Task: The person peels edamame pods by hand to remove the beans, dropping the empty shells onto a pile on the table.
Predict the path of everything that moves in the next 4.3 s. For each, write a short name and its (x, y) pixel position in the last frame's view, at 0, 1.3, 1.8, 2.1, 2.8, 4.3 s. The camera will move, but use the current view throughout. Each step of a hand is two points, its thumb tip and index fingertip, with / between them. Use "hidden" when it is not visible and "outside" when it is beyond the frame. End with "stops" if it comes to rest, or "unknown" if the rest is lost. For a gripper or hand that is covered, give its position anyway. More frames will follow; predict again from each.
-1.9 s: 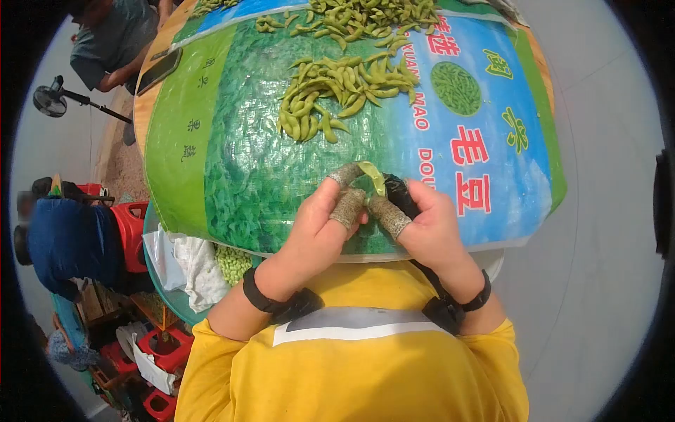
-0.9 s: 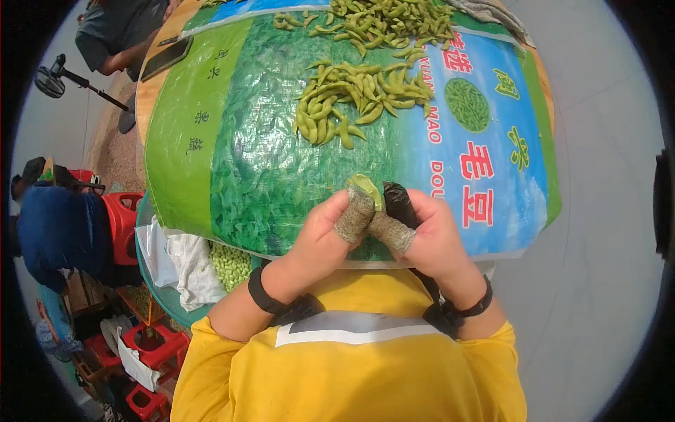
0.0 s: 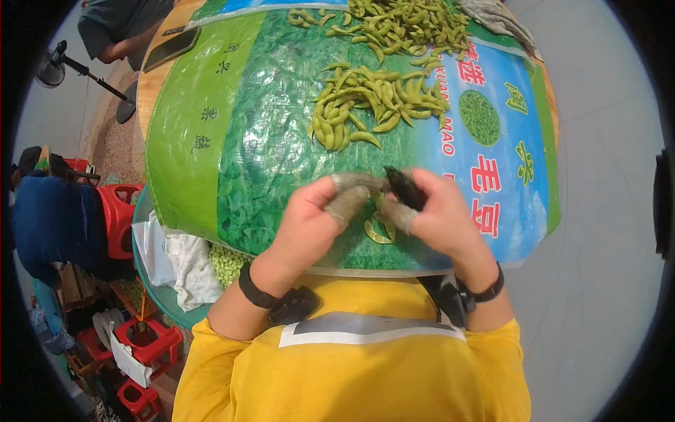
black-wrapped small knife: (404, 188) (423, 209) (429, 223) (420, 231) (422, 238) (412, 221)
green edamame pod: (365, 137) (365, 137) (365, 137) (365, 137) (365, 137) (378, 194)
left hand: (363, 192)/(373, 187) (392, 238)/(391, 224) (392, 227)/(393, 220) (382, 233)/(386, 225) (402, 226)/(405, 222) (381, 213)/(387, 205)
right hand: (388, 207)/(392, 193) (411, 224)/(410, 214) (416, 230)/(412, 208) (411, 240)/(404, 206) (403, 247)/(389, 217) (403, 224)/(398, 191)

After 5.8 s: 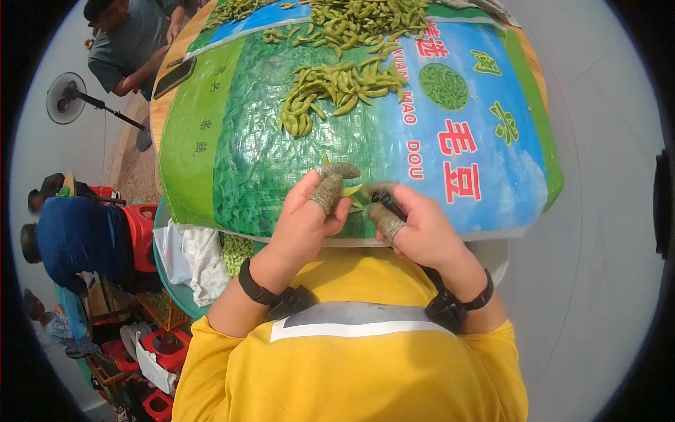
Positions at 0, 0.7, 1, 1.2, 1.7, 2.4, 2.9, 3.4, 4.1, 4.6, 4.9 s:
black-wrapped small knife: (390, 205) (404, 190) (400, 178) (413, 174) (382, 179) (362, 194) (377, 202) (374, 175) (360, 173) stops
green edamame pod: (351, 191) (381, 214) (371, 203) (371, 191) hidden hidden hidden hidden hidden hidden hidden
green edamame pod: hidden hidden hidden hidden (342, 176) (346, 189) (356, 182) (360, 165) (346, 164) (341, 172) (338, 173)
left hand: (335, 183)/(352, 173) (373, 218)/(376, 219) (362, 199)/(374, 204) (353, 188)/(367, 194) (336, 194)/(344, 189) (339, 201)/(338, 194) (348, 179)/(355, 186) (347, 167)/(358, 167) (333, 163)/(343, 163) (331, 174)/(342, 172) (330, 174)/(339, 171)
right hand: (374, 208)/(366, 192) (387, 189)/(387, 195) (377, 188)/(381, 192) (386, 181)/(388, 180) (362, 194)/(364, 172) (360, 204)/(346, 182) (372, 205)/(363, 174) (370, 186)/(359, 162) (351, 181)/(342, 159) (347, 191)/(339, 162) (348, 190)/(339, 165)

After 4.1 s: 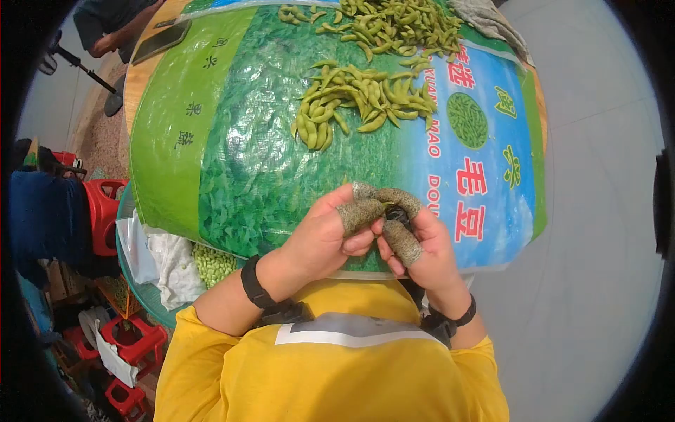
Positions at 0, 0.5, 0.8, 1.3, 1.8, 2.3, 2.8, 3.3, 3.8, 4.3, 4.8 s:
black-wrapped small knife: (398, 217) (394, 225) (394, 221) (406, 267) (359, 136) (418, 201) (414, 231) (414, 231) (416, 234) (418, 233) (429, 231)
green edamame pod: (386, 206) (378, 213) (375, 214) hidden hidden hidden hidden hidden hidden hidden hidden
green edamame pod: hidden hidden hidden hidden hidden (387, 228) (389, 212) (394, 219) (382, 213) (400, 215) (401, 223)
left hand: (374, 205)/(382, 205) (369, 217)/(381, 214) (368, 215)/(378, 213) (332, 178)/(348, 200) (326, 191)/(341, 191) (383, 241)/(386, 235) (386, 232)/(386, 227) (394, 237)/(401, 230) (387, 225)/(391, 228) (397, 227)/(405, 209) (389, 224)/(403, 203)
right hand: (387, 225)/(378, 196) (381, 234)/(373, 198) (383, 234)/(372, 201) (398, 275)/(383, 250) (354, 144)/(362, 132) (397, 218)/(399, 216) (411, 244)/(397, 213) (406, 246)/(392, 216) (404, 242)/(402, 206) (398, 247)/(396, 233) (414, 236)/(405, 234)

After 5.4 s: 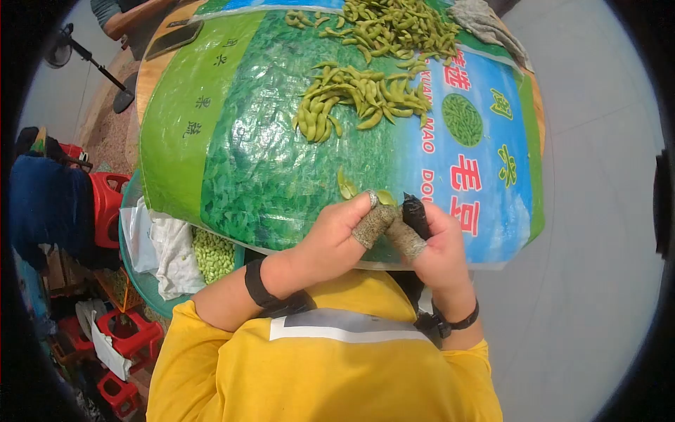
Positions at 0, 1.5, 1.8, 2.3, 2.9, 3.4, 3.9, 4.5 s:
black-wrapped small knife: (416, 216) (411, 216) (401, 218) (394, 211) (394, 220) (420, 264) (412, 293) (418, 244)
green edamame pod: hidden (380, 197) (380, 196) (378, 199) (369, 197) (362, 195) (370, 198) (387, 228)
left hand: (385, 220)/(387, 213) (370, 212)/(375, 208) (367, 211)/(374, 208) (372, 214)/(372, 207) (366, 208)/(365, 209) (359, 196)/(368, 196) (372, 202)/(377, 195) (381, 226)/(392, 218)
right hand: (391, 227)/(392, 214) (397, 222)/(392, 203) (391, 227)/(384, 196) (389, 220)/(377, 194) (388, 233)/(376, 202) (409, 275)/(400, 267) (407, 296)/(403, 286) (388, 256)/(399, 242)

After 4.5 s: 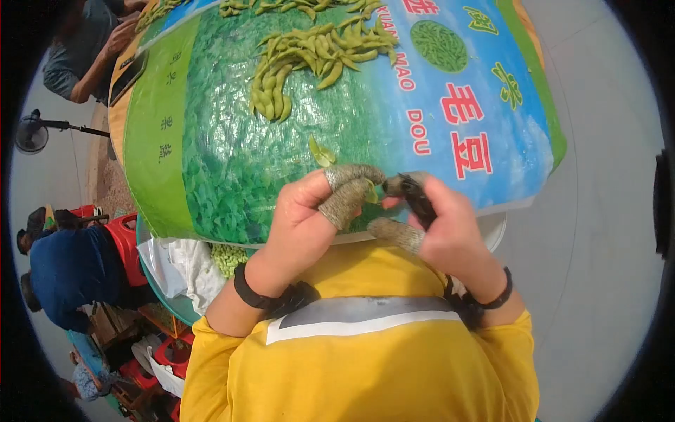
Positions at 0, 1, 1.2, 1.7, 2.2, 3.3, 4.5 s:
black-wrapped small knife: (418, 200) (416, 167) (403, 158) (367, 141) (310, 75) (404, 146) (375, 169)
green edamame pod: (370, 192) (377, 154) (369, 160) hidden hidden hidden hidden
bunch of edamame pods: (271, 94) (271, 94) (271, 94) (271, 94) (299, 68) (335, 82) (335, 82)
green edamame pod: hidden hidden hidden hidden hidden (335, 146) (349, 165)
left hand: (361, 192)/(374, 178) (365, 177)/(370, 161) (373, 185)/(378, 178) (259, 151)/(282, 153) (256, 172)/(268, 162) (340, 164)/(357, 152) (342, 173)/(353, 177)
right hand: (384, 222)/(396, 202) (386, 175)/(400, 164) (377, 177)/(382, 173) (348, 165)/(360, 153) (295, 88)/(315, 73) (384, 167)/(378, 139) (365, 183)/(342, 152)

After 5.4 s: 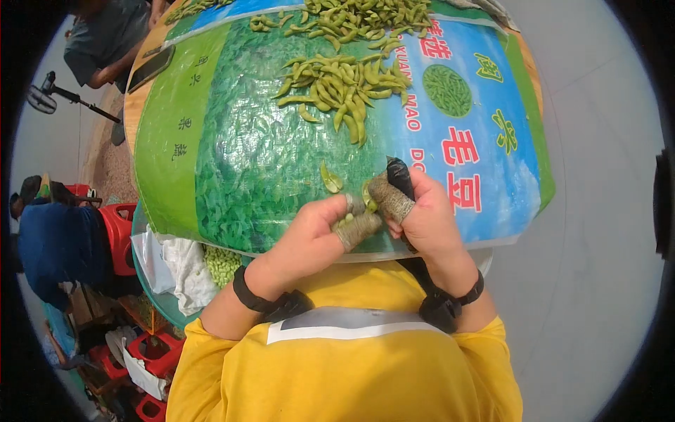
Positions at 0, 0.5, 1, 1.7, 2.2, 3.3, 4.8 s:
black-wrapped small knife: (400, 179) (397, 189) (398, 190) (402, 191) (397, 206) (362, 243) (392, 214)
green edamame pod: (368, 196) (372, 202) (368, 197) (363, 203) (386, 217) hidden hidden
left hand: (365, 218)/(370, 222) (360, 217)/(373, 224) (366, 215)/(376, 229) (369, 215)/(373, 222) (315, 181)/(330, 206) (321, 173)/(333, 179) (358, 217)/(358, 211)
right hand: (376, 185)/(376, 187) (388, 194)/(380, 200) (379, 198)/(376, 203) (376, 201)/(375, 200) (376, 221)/(383, 219) (353, 251)/(361, 233) (387, 222)/(370, 184)

